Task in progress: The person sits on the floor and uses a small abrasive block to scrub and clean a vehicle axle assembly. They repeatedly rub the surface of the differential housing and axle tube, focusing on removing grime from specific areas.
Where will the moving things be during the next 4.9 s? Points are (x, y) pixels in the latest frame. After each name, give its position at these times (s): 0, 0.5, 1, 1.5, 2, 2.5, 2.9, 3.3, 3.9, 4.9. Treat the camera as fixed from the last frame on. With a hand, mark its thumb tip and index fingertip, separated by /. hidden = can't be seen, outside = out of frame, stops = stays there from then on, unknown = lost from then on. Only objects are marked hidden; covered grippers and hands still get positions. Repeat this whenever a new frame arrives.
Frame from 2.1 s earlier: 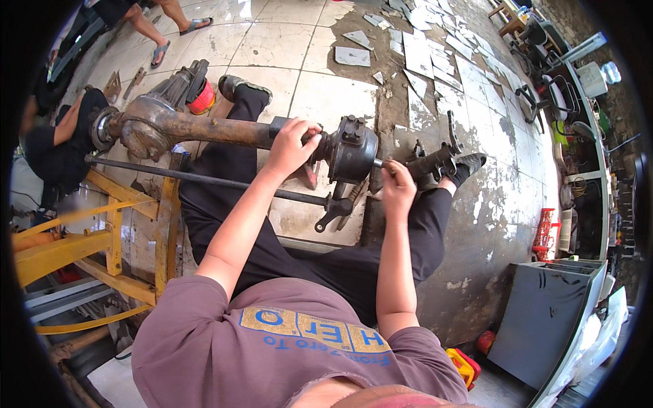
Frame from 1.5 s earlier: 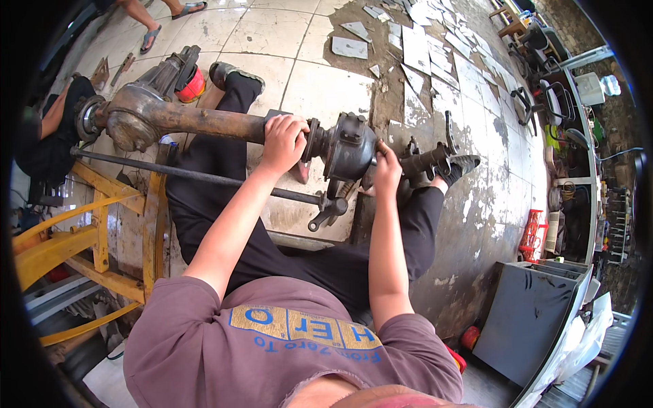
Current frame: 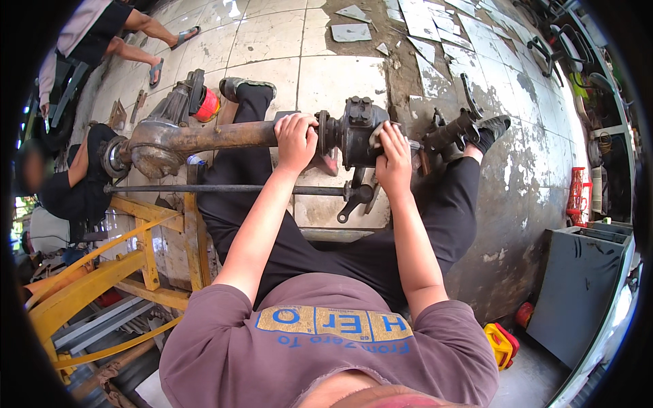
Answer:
brown folded sandpaper: (377, 135) (361, 146) (353, 153) (368, 140) (368, 133) (355, 144) (370, 129) (360, 138) stops
right hand: (384, 155)/(375, 136) (375, 161)/(365, 144) (370, 165)/(357, 156) (373, 160)/(364, 145) (374, 154)/(369, 136) (361, 154)/(364, 139) (366, 151)/(370, 135) (364, 154)/(364, 140) (368, 155)/(368, 138) (371, 156)/(367, 141)

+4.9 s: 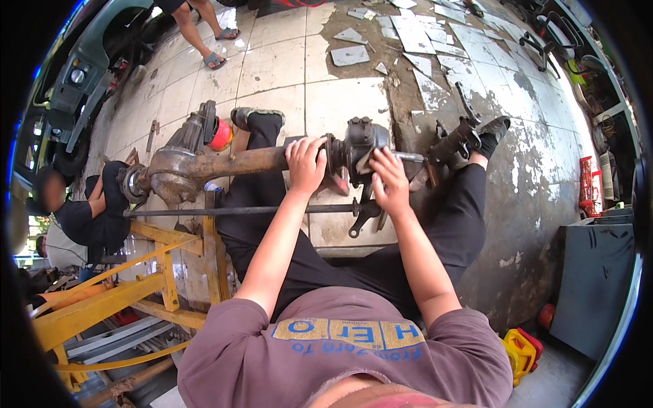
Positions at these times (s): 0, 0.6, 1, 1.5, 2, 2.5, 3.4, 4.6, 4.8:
brown folded sandpaper: (365, 161) (365, 162) (375, 144) (372, 154) (379, 140) (375, 151) (374, 149) (376, 164) (404, 143)
right hand: (377, 173)/(371, 159) (377, 172)/(372, 156) (381, 162)/(378, 146) (379, 170)/(378, 152) (381, 160)/(382, 141) (380, 166)/(380, 148) (378, 165)/(379, 147) (383, 166)/(383, 156) (399, 153)/(401, 146)

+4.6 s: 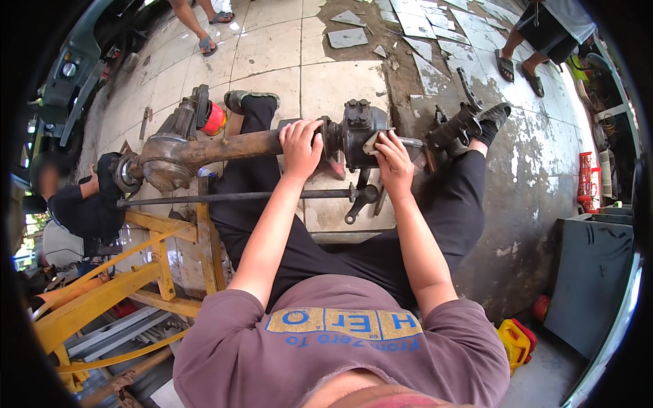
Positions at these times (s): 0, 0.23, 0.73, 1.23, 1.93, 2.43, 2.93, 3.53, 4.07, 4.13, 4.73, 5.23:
brown folded sandpaper: (373, 143) (403, 122) (394, 119) (382, 117) (391, 110) (382, 110) (376, 137) (385, 131) (379, 127) stops
right hand: (381, 145)/(381, 134) (398, 132)/(399, 125) (394, 127)/(394, 119) (392, 123)/(390, 114) (398, 120)/(393, 108) (394, 120)/(391, 108) (383, 143)/(384, 134) (383, 142)/(385, 133) (381, 138)/(382, 129) (382, 138)/(383, 130) (379, 144)/(382, 132) (374, 143)/(379, 130)

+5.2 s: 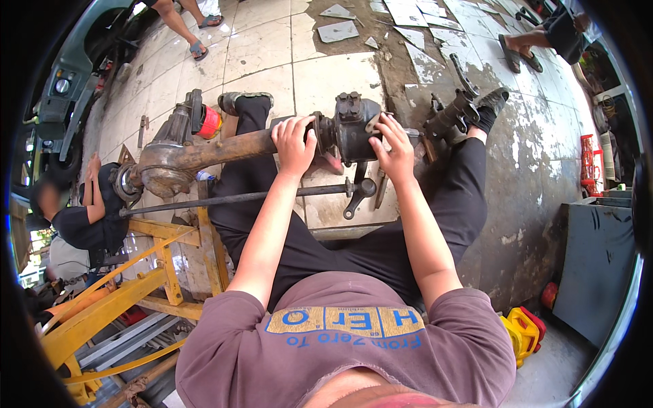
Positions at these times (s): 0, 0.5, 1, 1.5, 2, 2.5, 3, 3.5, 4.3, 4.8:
brown folded sandpaper: (374, 123) (364, 137) (361, 141) (380, 114) (359, 135) (365, 130) (369, 120) (360, 133) (367, 123) (370, 115)

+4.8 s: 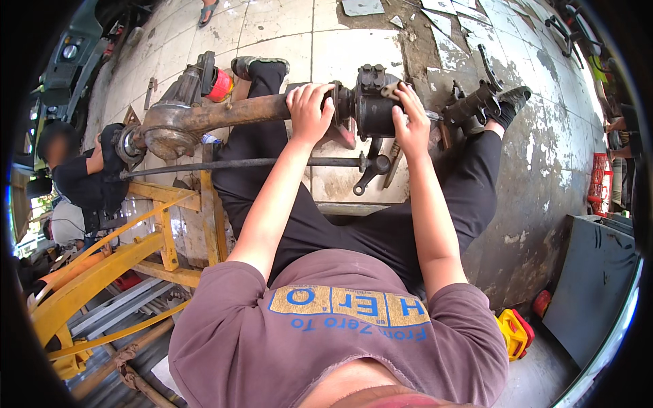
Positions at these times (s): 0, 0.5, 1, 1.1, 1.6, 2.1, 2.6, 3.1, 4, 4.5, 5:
brown folded sandpaper: (392, 91) (384, 104) (390, 96) (387, 102) (385, 103) (394, 90) (385, 102) (387, 102) (385, 99) (391, 95) (431, 103)
right hand: (393, 110)/(393, 95) (393, 116)/(393, 100) (393, 115)/(393, 98) (393, 116)/(392, 99) (392, 115)/(393, 100) (393, 113)/(395, 95) (394, 113)/(392, 99) (393, 117)/(393, 100) (392, 117)/(391, 100) (394, 112)/(394, 98) (428, 106)/(429, 99)

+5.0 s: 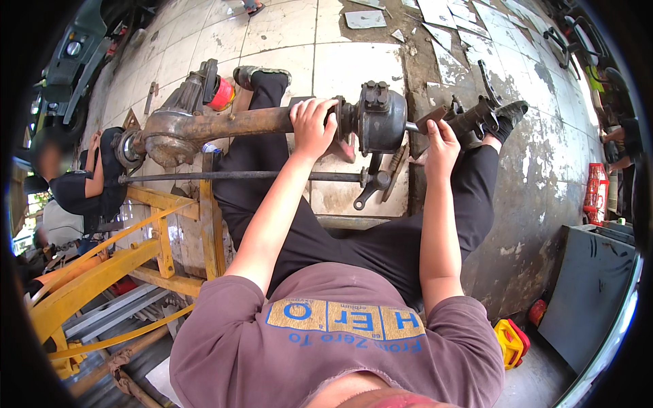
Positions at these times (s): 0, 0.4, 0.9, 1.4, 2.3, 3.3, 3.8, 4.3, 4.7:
brown folded sandpaper: (432, 119) (384, 144) (360, 152) (334, 163) (344, 156) (356, 160) (354, 163) (349, 172) (355, 174)
left hand: (333, 116)/(335, 102) (351, 134)/(354, 120) (359, 156)/(359, 142) (327, 162)/(327, 147) (335, 147)/(333, 132) (347, 154)/(341, 143) (348, 157)/(349, 144) (347, 166)/(350, 146) (351, 168)/(356, 170)
right hand: (428, 122)/(430, 116) (387, 154)/(386, 143) (362, 159)/(370, 152) (346, 166)/(344, 163) (351, 151)/(366, 154) (365, 153)/(369, 150) (358, 170)/(370, 163) (366, 185)/(381, 180) (373, 173)/(391, 174)

